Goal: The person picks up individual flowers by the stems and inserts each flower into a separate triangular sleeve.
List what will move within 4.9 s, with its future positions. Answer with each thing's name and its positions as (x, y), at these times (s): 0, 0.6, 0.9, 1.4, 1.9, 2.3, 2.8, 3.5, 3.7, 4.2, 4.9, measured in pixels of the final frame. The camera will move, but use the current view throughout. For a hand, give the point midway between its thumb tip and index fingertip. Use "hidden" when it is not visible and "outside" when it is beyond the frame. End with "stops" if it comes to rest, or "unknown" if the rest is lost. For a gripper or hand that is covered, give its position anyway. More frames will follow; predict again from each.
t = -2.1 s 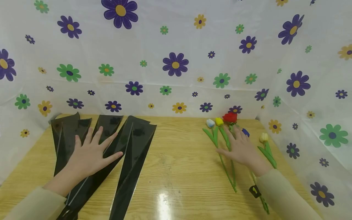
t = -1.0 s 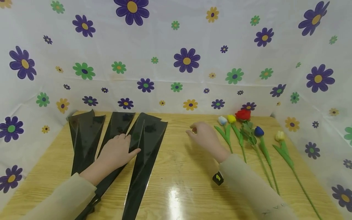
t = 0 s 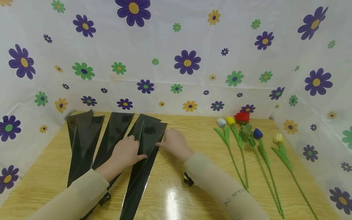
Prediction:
black triangular flower sleeve: (142, 166) (142, 168) (137, 169) (130, 165) (133, 161) (135, 155) (138, 159) (136, 159) (136, 159) (135, 161) (133, 160)
left hand: (138, 150) (138, 150) (138, 147) (141, 141) (142, 139) (142, 137) (156, 136) (171, 140) (170, 140) (170, 141) (166, 138)
right hand: (157, 143) (156, 142) (156, 135) (166, 122) (173, 125) (177, 133) (177, 138) (174, 139) (174, 140) (174, 142) (180, 142)

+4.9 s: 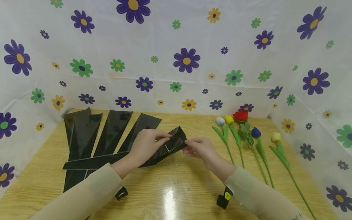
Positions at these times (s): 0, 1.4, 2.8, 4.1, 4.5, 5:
pale blue-white tulip: (227, 146) (227, 146) (227, 146) (226, 147) (227, 146) (226, 138)
right hand: (178, 141) (190, 138) (215, 122) (213, 127) (215, 124) (219, 113)

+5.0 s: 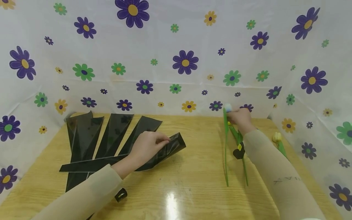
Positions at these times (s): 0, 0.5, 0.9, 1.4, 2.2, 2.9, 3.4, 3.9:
black triangular flower sleeve: (130, 161) (130, 161) (130, 162) (130, 162) (131, 162) (133, 162) (135, 156) (135, 152)
pale blue-white tulip: (226, 138) (218, 129) (217, 120) (214, 116) (202, 119) (191, 130) (188, 134) (185, 135)
left hand: (165, 140) (165, 141) (166, 141) (166, 143) (168, 138) (168, 135) stops
right hand: (218, 114) (221, 108) (223, 102) (223, 97) (213, 100) (203, 109) (203, 115) (201, 117)

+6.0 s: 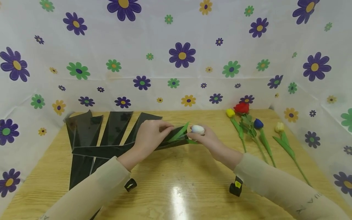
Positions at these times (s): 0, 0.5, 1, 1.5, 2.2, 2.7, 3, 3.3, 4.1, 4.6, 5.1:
black triangular flower sleeve: (136, 149) (135, 148) (134, 147) (133, 147) (132, 148) (136, 146) (135, 145) (136, 145) (139, 144) (139, 144) (143, 143)
pale blue-white tulip: (168, 142) (167, 142) (164, 144) (161, 144) (160, 144) (157, 144) (157, 144) (159, 143) (162, 144) stops
left hand: (169, 127) (168, 126) (169, 128) (169, 130) (168, 128) (171, 130) (171, 130) (171, 129) (173, 126) (174, 128) (161, 125)
right hand: (184, 129) (193, 130) (188, 134) (185, 135) (184, 136) (179, 139) (179, 139) (183, 134) (179, 136) stops

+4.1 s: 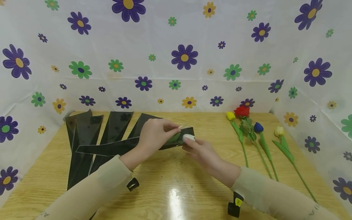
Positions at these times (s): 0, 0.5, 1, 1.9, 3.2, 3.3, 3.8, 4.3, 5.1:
black triangular flower sleeve: (140, 145) (140, 144) (143, 144) (147, 157) (160, 162) (160, 162) (159, 162) (159, 161) (156, 160)
pale blue-white tulip: (162, 145) (162, 145) (163, 144) (169, 145) (169, 140) (169, 141) (166, 142) (164, 141) (159, 137)
left hand: (174, 127) (175, 130) (161, 126) (154, 141) (157, 136) (157, 137) (155, 137) (152, 136) (145, 135)
right hand: (179, 138) (179, 138) (181, 137) (187, 126) (169, 142) (169, 142) (168, 141) (166, 137) (162, 137)

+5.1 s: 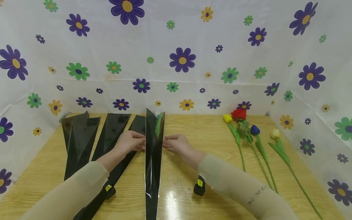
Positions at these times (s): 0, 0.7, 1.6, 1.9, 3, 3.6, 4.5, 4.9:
pale blue-white tulip: (157, 139) (157, 139) (158, 134) (158, 134) (157, 134) (157, 121) (157, 121) hidden
black triangular flower sleeve: (118, 167) (118, 167) (118, 166) (118, 165) (109, 149) (114, 145) (120, 149) (118, 148)
left hand: (142, 137) (134, 133) (131, 145) (130, 146) (114, 128) (123, 125) (140, 137) (139, 135)
right hand: (160, 138) (156, 136) (141, 139) (140, 141) (139, 143) (140, 130) (158, 118) (166, 119)

